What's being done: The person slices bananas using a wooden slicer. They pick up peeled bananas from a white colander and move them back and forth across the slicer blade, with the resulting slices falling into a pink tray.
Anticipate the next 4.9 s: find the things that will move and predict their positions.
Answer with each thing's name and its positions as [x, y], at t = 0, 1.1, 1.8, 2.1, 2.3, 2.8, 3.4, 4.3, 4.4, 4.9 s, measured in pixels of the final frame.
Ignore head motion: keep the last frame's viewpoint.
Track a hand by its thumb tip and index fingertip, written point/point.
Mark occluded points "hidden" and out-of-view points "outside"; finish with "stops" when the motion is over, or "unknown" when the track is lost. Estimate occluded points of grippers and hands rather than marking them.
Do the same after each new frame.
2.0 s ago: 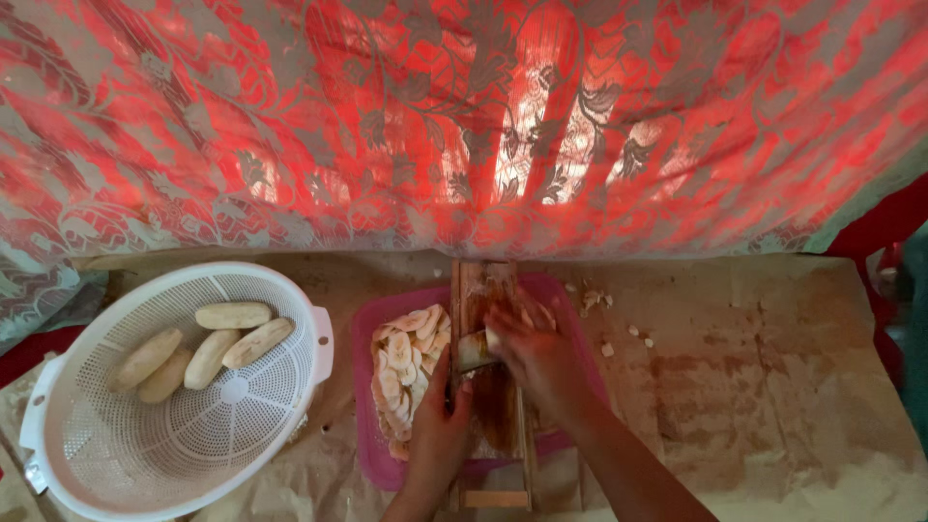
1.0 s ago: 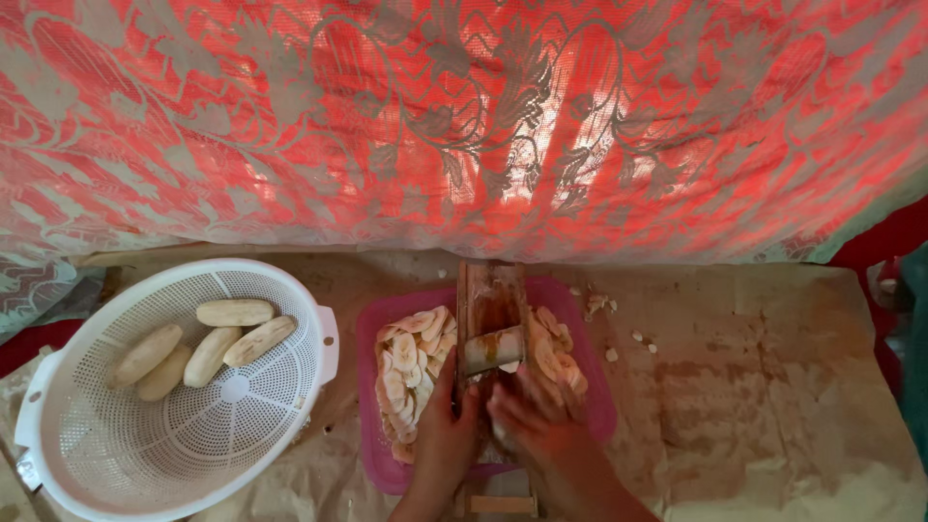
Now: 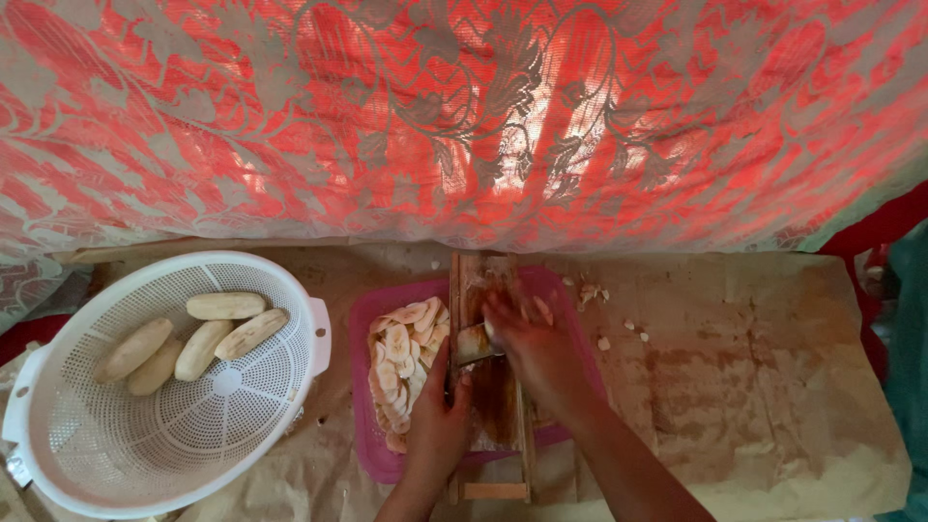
wooden slicer: [489, 374] [490, 380] [488, 377] [490, 376] [487, 374] [490, 373] [488, 374] [454, 362] stops
short peeled banana piece: [493, 328] [494, 361] [494, 307] [489, 376] [493, 369] [495, 317] [494, 349] [453, 354] [457, 373] [462, 322]
left hand: [465, 380]/[446, 348] [468, 378]/[449, 338] [464, 378]/[447, 339] [468, 380]/[449, 342] [464, 377]/[446, 340] [464, 379]/[447, 340] [462, 381]/[447, 344] [426, 366]/[410, 331] stops
right hand: [499, 342]/[484, 309] [496, 371]/[484, 340] [496, 320]/[486, 288] [490, 395]/[484, 365] [494, 392]/[489, 361] [492, 334]/[489, 309] [491, 364]/[492, 336] [456, 369]/[449, 343] [459, 380]/[449, 356] [463, 333]/[458, 308]

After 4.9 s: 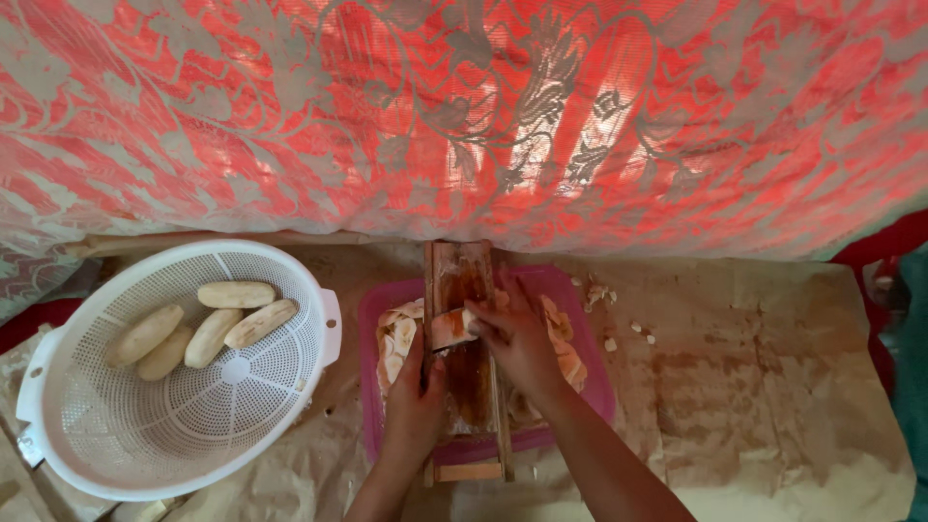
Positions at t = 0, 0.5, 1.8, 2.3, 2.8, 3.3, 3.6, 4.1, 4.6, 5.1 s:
wooden slicer: [465, 358] [430, 343] [492, 386] [510, 368] [511, 370] [507, 372] [509, 373] [510, 369] stops
short peeled banana piece: [471, 319] [448, 261] [499, 332] [515, 317] [510, 382] [501, 367] [499, 374] [500, 334] [496, 363] [494, 349]
left hand: [437, 366]/[417, 333] [390, 329]/[384, 294] [464, 392]/[447, 351] [484, 370]/[467, 334] stops
right hand: [472, 330]/[467, 305] [498, 317]/[485, 298] [512, 219]/[508, 204] [520, 331]/[519, 306] [512, 398]/[511, 370] [506, 381]/[504, 356] [505, 386]/[501, 359] [502, 343]/[499, 319] [504, 376]/[495, 353] [500, 358]/[495, 336]

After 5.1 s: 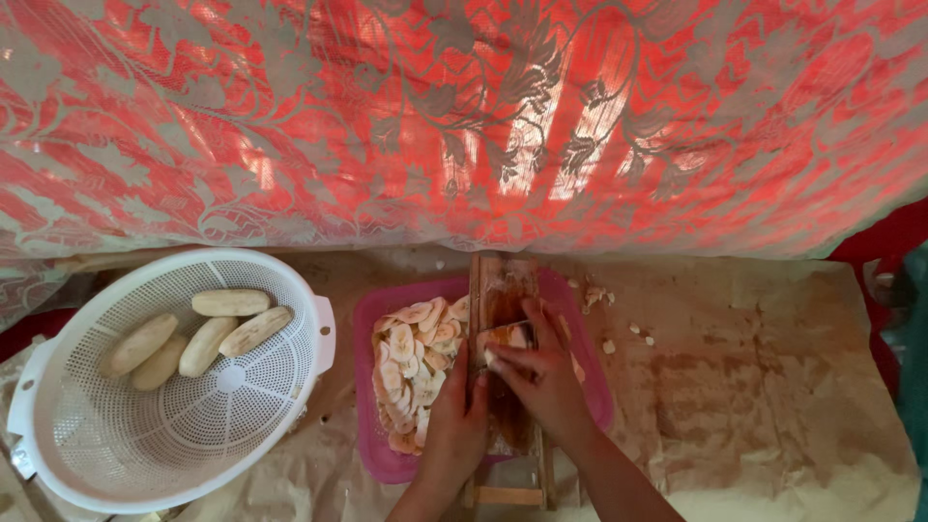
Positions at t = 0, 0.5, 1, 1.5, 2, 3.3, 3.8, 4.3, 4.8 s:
wooden slicer: [508, 374] [508, 378] [507, 378] [508, 380] [505, 378] [504, 375] [498, 375] [439, 354] [425, 349]
short peeled banana piece: [492, 357] [497, 355] [496, 378] [496, 361] [499, 348] [516, 375] [504, 442] hidden hidden
left hand: [480, 378]/[466, 343] [482, 377]/[466, 341] [479, 381]/[463, 348] [482, 376]/[463, 340] [478, 383]/[463, 345] [480, 376]/[462, 338] [476, 373]/[459, 339] [402, 348]/[413, 320] [388, 347]/[413, 319]
right hand: [498, 366]/[492, 344] [501, 362]/[498, 345] [499, 385]/[498, 371] [498, 369]/[497, 356] [497, 347]/[504, 336] [510, 407]/[525, 373] [508, 469]/[513, 446] [570, 368]/[568, 340] [447, 462]/[445, 429]

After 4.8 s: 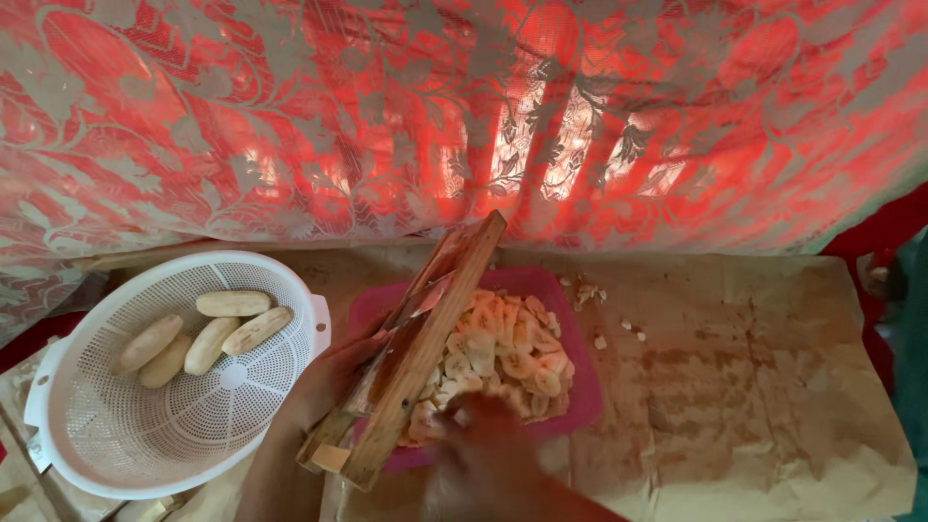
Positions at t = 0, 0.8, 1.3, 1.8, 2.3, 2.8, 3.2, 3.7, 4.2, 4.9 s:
wooden slicer: [416, 342] [419, 380] [416, 379] [485, 383] [486, 378] [435, 384] [429, 381] [443, 373] [445, 364] [459, 370]
pink tray of banana slices: [476, 367] [495, 390] [489, 389] [468, 383] [462, 380] [509, 390] [491, 357] [481, 361] stops
whole peeled banana: [257, 329] [257, 329] [257, 329] [257, 329] [257, 329] [257, 329] [257, 329] [257, 329] [231, 328] [372, 279]
left hand: [381, 339]/[406, 315] [389, 369]/[405, 344] [376, 377]/[396, 351] [459, 376]/[452, 343] [457, 378]/[449, 344] [404, 402]/[391, 358] [400, 388]/[385, 348] [419, 372]/[396, 338] [438, 382]/[426, 351] [436, 366]/[412, 330]
right hand: [439, 451]/[437, 420] [550, 447]/[553, 426] [554, 416]/[567, 392] [544, 363]/[542, 333] [542, 362]/[540, 342] [567, 432]/[570, 403] [552, 405]/[562, 378] [579, 362]/[587, 326] [262, 340]/[233, 328] [371, 284]/[365, 245]

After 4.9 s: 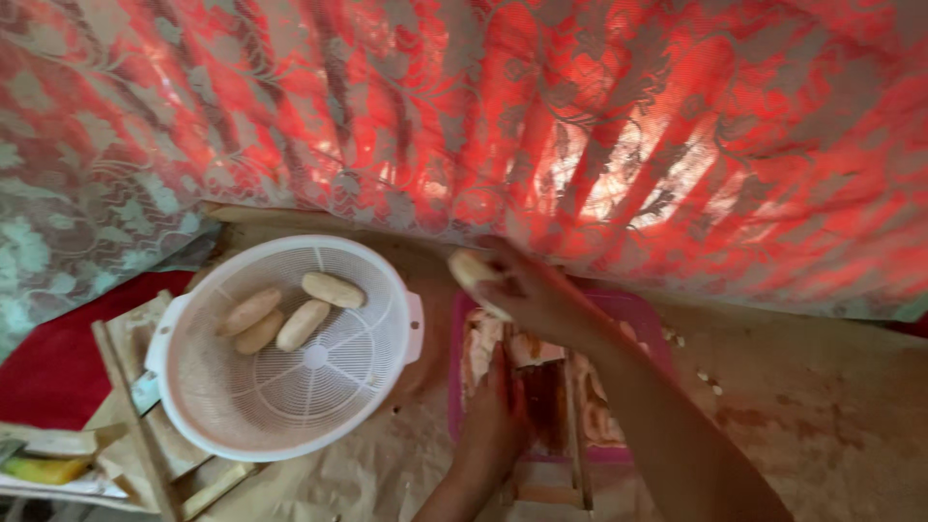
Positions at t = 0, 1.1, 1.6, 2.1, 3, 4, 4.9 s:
whole peeled banana: [480, 284] [547, 314] [557, 298] [563, 311] [560, 421] [558, 334] [559, 350]
right hand: [477, 288]/[472, 250] [540, 327]/[544, 285] [547, 309]/[555, 271] [556, 319]/[564, 285] [555, 430]/[561, 392] [549, 347]/[562, 316] [552, 364]/[564, 327]

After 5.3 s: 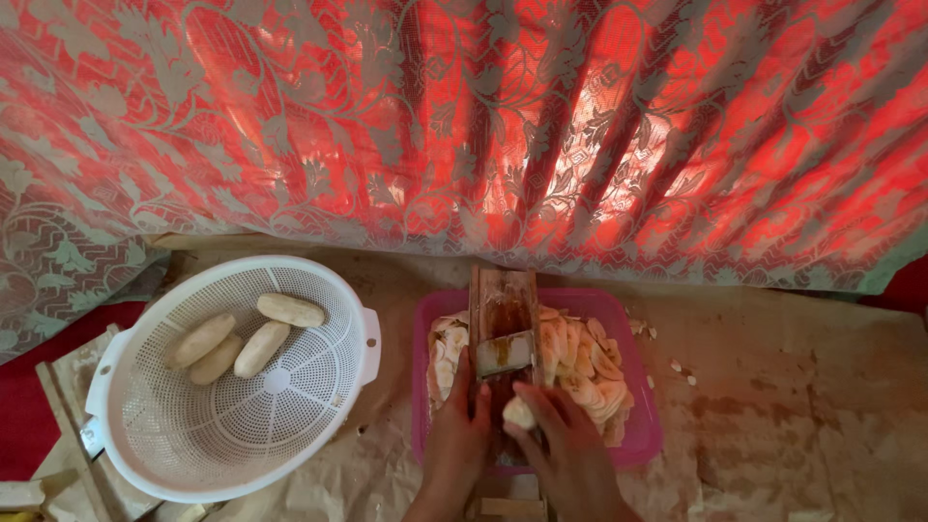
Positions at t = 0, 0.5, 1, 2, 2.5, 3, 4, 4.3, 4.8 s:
wooden slicer: [508, 387] [507, 388] [505, 393] [502, 394] [500, 393] [504, 394] [475, 384] [453, 370] [461, 389]
whole peeled banana: [519, 413] [517, 374] [507, 332] [517, 358] [517, 409] [517, 416] [542, 294] [536, 318] [567, 347]
left hand: [485, 391]/[463, 354] [485, 387]/[461, 346] [483, 393]/[456, 356] [483, 398]/[460, 353] [485, 396]/[461, 353] [487, 396]/[464, 351] [449, 388]/[442, 353] [429, 363]/[447, 332] [441, 378]/[457, 349]
right hand: [515, 426]/[522, 378] [519, 394]/[526, 342] [505, 343]/[513, 300] [520, 376]/[526, 329] [513, 424]/[521, 378] [512, 433]/[520, 383] [547, 296]/[549, 273] [527, 331]/[538, 294] [569, 352]/[570, 323]

